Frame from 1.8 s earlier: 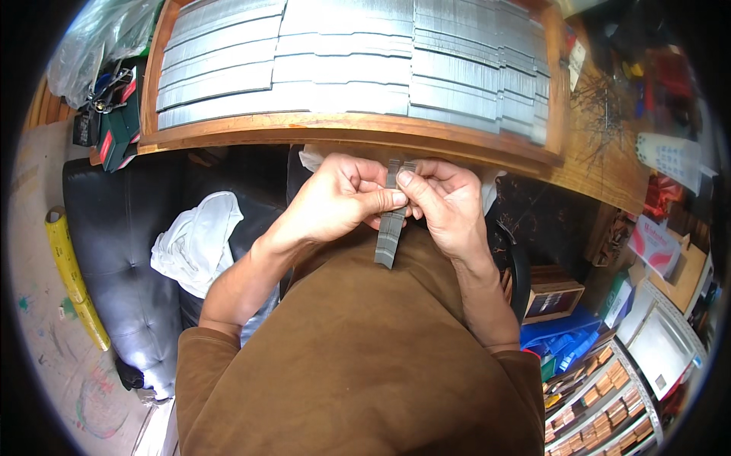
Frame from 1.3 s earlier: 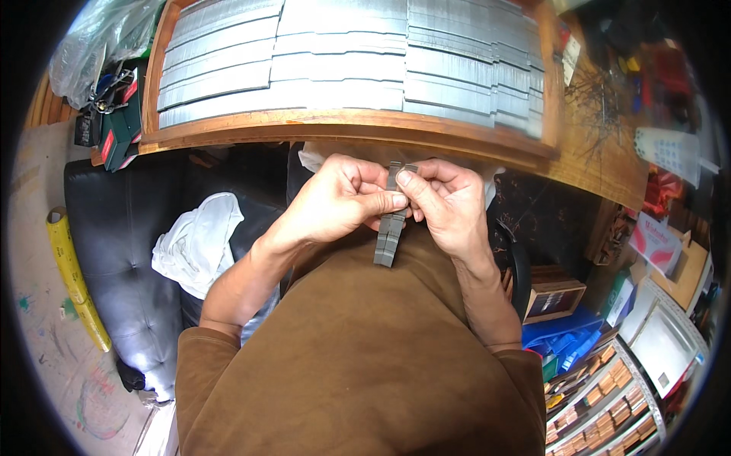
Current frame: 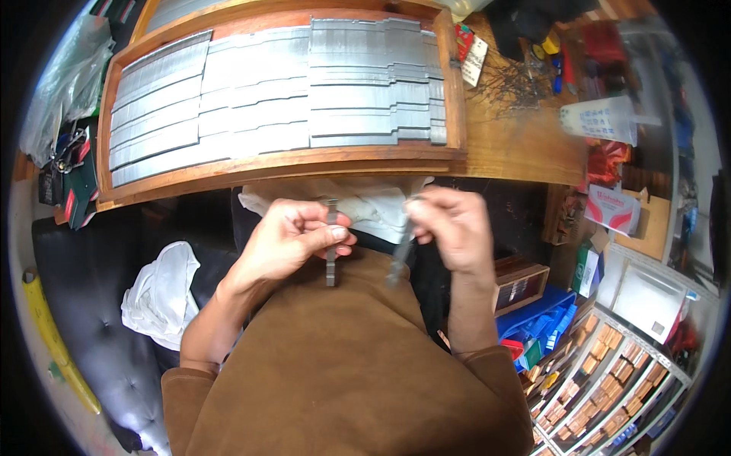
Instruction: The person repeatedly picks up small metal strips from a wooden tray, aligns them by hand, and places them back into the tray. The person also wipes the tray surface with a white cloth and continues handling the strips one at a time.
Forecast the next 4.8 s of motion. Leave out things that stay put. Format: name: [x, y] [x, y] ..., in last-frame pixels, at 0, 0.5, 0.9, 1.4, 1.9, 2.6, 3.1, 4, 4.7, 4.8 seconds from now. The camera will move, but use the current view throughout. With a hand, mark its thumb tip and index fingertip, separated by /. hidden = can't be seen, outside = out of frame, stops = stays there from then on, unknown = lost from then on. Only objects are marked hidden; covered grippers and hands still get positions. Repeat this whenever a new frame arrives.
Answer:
bunch of thin metal needle strips: [331, 242] [336, 246] [331, 232] [308, 233] hidden hidden hidden [312, 232] hidden hidden
left hand: [346, 229]/[348, 228] [344, 229]/[349, 227] [337, 204]/[343, 209] [313, 233]/[318, 222] [306, 234]/[311, 223] [292, 236]/[297, 227] [301, 235]/[304, 224] [320, 242]/[321, 236] [308, 237]/[311, 222] [308, 235]/[311, 223]
right hand: [412, 204]/[407, 210] [334, 209]/[331, 213] [332, 193]/[324, 193] [306, 234]/[306, 224] [295, 237]/[297, 225] [287, 239]/[282, 226] [293, 237]/[291, 221] [311, 235]/[309, 225] [303, 237]/[304, 226] [302, 237]/[302, 225]

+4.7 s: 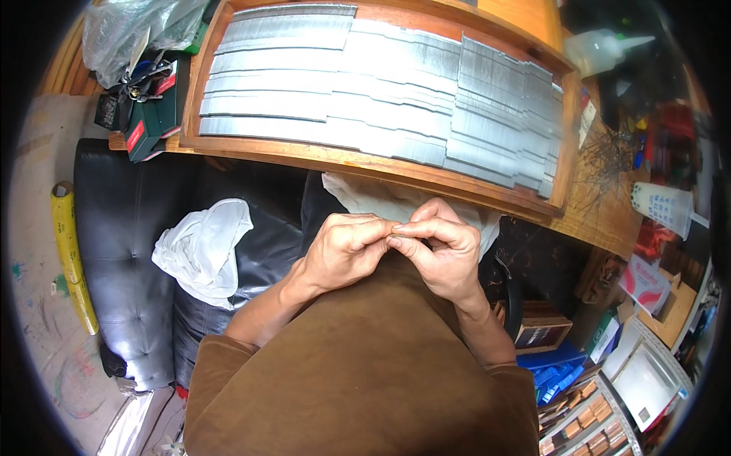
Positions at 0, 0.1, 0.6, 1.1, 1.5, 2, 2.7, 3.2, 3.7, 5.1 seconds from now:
bunch of thin metal needle strips: hidden hidden hidden hidden hidden [390, 237] [401, 251] [401, 257] [407, 231] [540, 290]
left hand: [394, 241]/[402, 229] [394, 239]/[403, 230] [393, 239]/[401, 229] [393, 241]/[399, 231] [392, 241]/[400, 231] [396, 247]/[394, 241] [413, 232]/[415, 233] [412, 238]/[413, 241] [414, 224]/[418, 220] [459, 275]/[467, 224]
right hand: [392, 241]/[397, 231] [391, 240]/[396, 230] [389, 239]/[395, 231] [388, 240]/[394, 231] [387, 243]/[391, 232] [388, 238]/[391, 228] [408, 215]/[403, 204] [413, 227]/[405, 208] [417, 268]/[435, 269] [507, 260]/[511, 279]

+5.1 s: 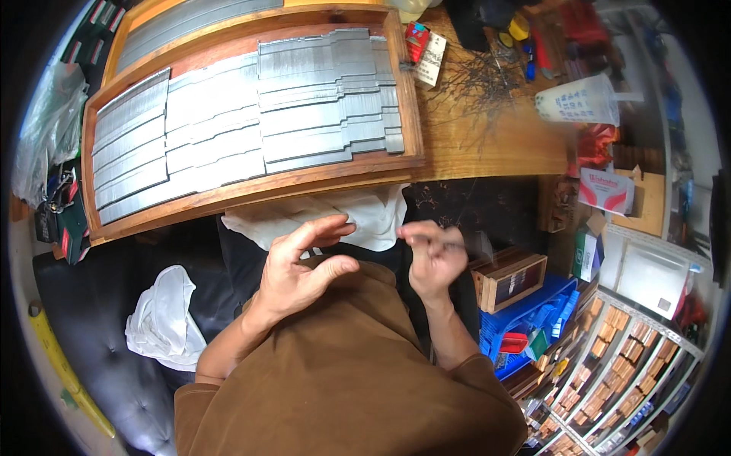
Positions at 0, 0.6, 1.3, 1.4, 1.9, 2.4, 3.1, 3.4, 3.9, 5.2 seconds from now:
bunch of thin metal needle strips: [463, 246] [327, 259] [326, 254] [326, 254] [326, 252] [325, 251] [305, 265] [303, 271] [303, 266] [294, 256]
left hand: [355, 265]/[344, 213] [285, 211]/[322, 221] [302, 220]/[319, 217] [307, 228]/[319, 219] [299, 228]/[317, 212] [326, 235]/[331, 227] [314, 246]/[319, 244] [315, 253]/[310, 270] [312, 255]/[319, 255] [300, 229]/[306, 232]
right hand: [412, 230]/[425, 247] [344, 292]/[364, 289] [345, 285]/[363, 285] [343, 286]/[362, 286] [342, 286]/[360, 284] [334, 288]/[353, 287] [322, 216]/[318, 227] [305, 228]/[302, 237] [317, 226]/[300, 232] [297, 215]/[288, 217]

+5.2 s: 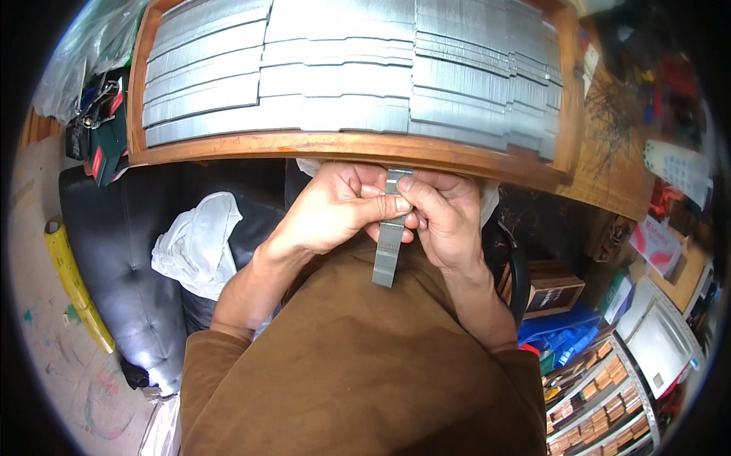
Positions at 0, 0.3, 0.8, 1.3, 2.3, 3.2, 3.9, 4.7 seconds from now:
bunch of thin metal needle strips: [392, 228] [389, 244] [386, 252] [383, 251] [372, 246] [372, 248] [338, 181] [338, 170]
left hand: [408, 200]/[411, 204] [404, 229]/[414, 221] [401, 243]/[410, 235] [396, 238]/[403, 228] [374, 219]/[378, 177] [370, 231]/[379, 180] [325, 159]/[344, 86] [329, 147]/[344, 78]
right hand: [406, 182]/[395, 181] [398, 209]/[388, 202] [394, 222]/[386, 212] [393, 227]/[389, 200] [391, 304]/[422, 292] [406, 309]/[425, 298] [389, 273]/[421, 260] [398, 265]/[427, 257]

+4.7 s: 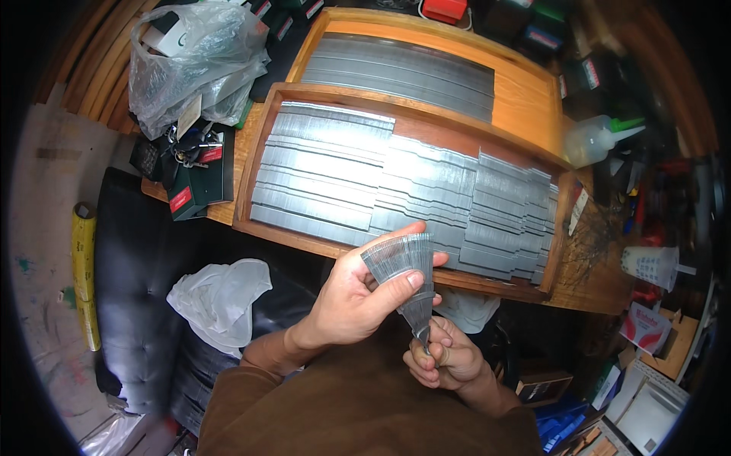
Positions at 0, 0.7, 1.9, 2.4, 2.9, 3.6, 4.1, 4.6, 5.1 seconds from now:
bunch of thin metal needle strips: [410, 285] [410, 285] [417, 295] [424, 301] [423, 309] [509, 91] [494, 99] [501, 97] [503, 105]
left hand: [417, 274]/[424, 225] [417, 274]/[425, 226] [423, 287]/[430, 273] [431, 297]/[438, 279] [436, 325]/[441, 302] [525, 99]/[514, 76] [481, 105]/[477, 96] [519, 169]/[516, 134] [513, 161]/[503, 136]
right hand: [436, 347]/[451, 344] [442, 349]/[451, 349] [421, 345]/[442, 344] [426, 355]/[426, 349] [450, 351]/[457, 311] [524, 26]/[516, 10] [496, 57]/[496, 57] [498, 73]/[498, 75] [509, 91]/[507, 101]

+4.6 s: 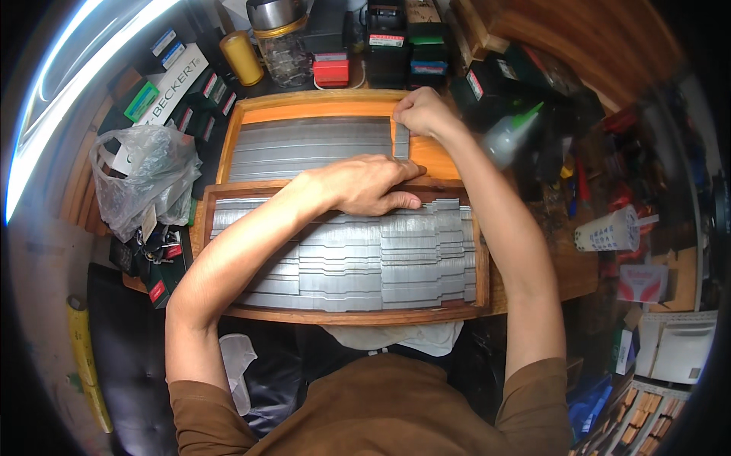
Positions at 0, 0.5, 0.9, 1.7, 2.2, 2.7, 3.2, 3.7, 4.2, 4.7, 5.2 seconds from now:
dark wooden tray of metal strips: [343, 252] [343, 252] [343, 252] [343, 252] [340, 249] [338, 251] [339, 244] [328, 242] [317, 251] [351, 341] [352, 345]
left hand: [422, 206]/[419, 172] [417, 199]/[409, 177] [414, 197]/[406, 183] [228, 210]/[224, 199] [208, 276]/[199, 262] [189, 288]/[197, 271] [188, 278]/[204, 249] [131, 305]/[166, 235] [100, 318]/[120, 266] [224, 372]/[207, 343] [222, 365]/[211, 342]
right hand: [400, 116]/[402, 117] [412, 130]/[413, 141] [349, 130]/[350, 135] [490, 262]/[490, 243] [495, 279]/[496, 246] [503, 273]/[502, 242] [479, 276]/[483, 239] [524, 281]/[533, 230] [595, 306]/[592, 236] [476, 395]/[502, 332] [477, 385]/[496, 334]

